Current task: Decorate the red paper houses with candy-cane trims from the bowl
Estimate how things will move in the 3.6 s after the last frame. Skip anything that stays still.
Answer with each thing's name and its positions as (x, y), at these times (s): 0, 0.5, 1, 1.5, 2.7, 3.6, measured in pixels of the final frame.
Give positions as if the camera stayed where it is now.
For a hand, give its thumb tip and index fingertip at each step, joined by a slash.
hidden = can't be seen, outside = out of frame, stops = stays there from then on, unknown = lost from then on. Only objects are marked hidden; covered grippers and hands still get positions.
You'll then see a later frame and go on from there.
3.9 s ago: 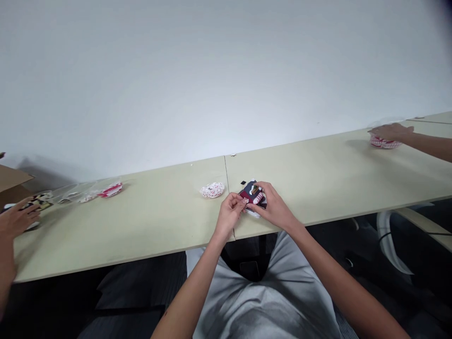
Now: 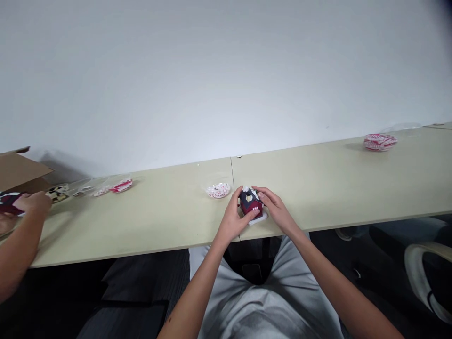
red paper house with dark roof: (251, 204) (251, 205) (252, 204) (251, 206) (244, 210) (244, 213)
left hand: (257, 210)/(244, 187) (256, 210)/(243, 187) (256, 211)/(244, 188) (256, 211)/(244, 188) (247, 218)/(235, 194) (246, 220)/(238, 198)
right hand: (260, 193)/(251, 189) (261, 196)/(255, 190) (260, 196)/(254, 189) (260, 196)/(253, 188) (253, 203)/(246, 196) (253, 203)/(248, 197)

